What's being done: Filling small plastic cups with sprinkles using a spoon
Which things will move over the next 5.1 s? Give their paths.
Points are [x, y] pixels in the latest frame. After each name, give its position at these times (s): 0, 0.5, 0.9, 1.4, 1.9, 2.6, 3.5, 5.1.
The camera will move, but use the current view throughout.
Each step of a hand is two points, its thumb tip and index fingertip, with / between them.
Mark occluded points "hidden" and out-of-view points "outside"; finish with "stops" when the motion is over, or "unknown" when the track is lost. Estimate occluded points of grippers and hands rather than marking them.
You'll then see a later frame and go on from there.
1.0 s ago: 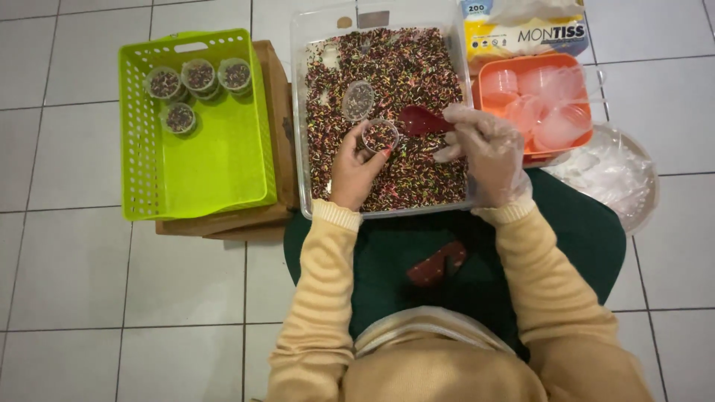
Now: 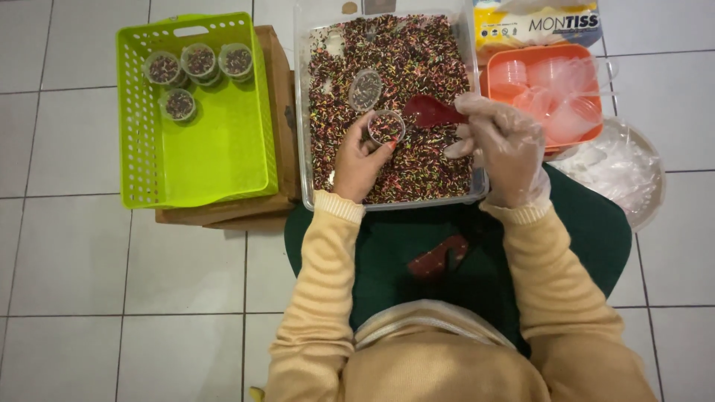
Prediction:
dark red plastic spoon: [438, 113] [415, 121] [419, 117] [438, 117] [424, 107] [432, 114] [448, 129] [427, 136]
small clear plastic cup with hinged lid: [385, 127] [388, 129] [389, 131] [386, 127] [391, 129] [388, 127] [392, 131] [424, 256]
left hand: [394, 146]/[373, 112] [399, 147]/[379, 110] [399, 147]/[380, 111] [394, 146]/[372, 111] [398, 148]/[379, 112] [396, 147]/[375, 113] [399, 150]/[379, 114] [418, 289]/[425, 223]
right hand: [470, 114]/[459, 107] [447, 133]/[437, 127] [448, 128]/[444, 114] [467, 119]/[455, 111] [454, 122]/[446, 113] [466, 120]/[454, 109] [478, 137]/[467, 130] [484, 179]/[480, 159]

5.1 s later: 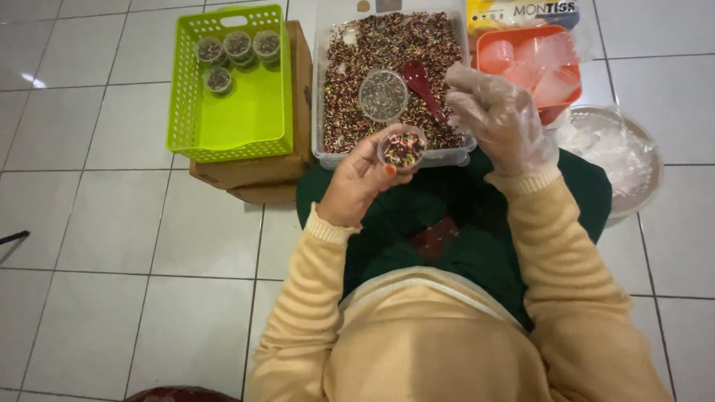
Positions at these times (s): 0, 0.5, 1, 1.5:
small clear plastic cup with hinged lid: [401, 148] [414, 196] [385, 210] [383, 210]
left hand: [393, 166]/[405, 129] [404, 210]/[408, 173] [373, 203]/[383, 174] [377, 206]/[373, 180]
right hand: [452, 92]/[449, 77] [426, 164]/[416, 154] [397, 230]/[392, 220] [381, 219]/[380, 202]

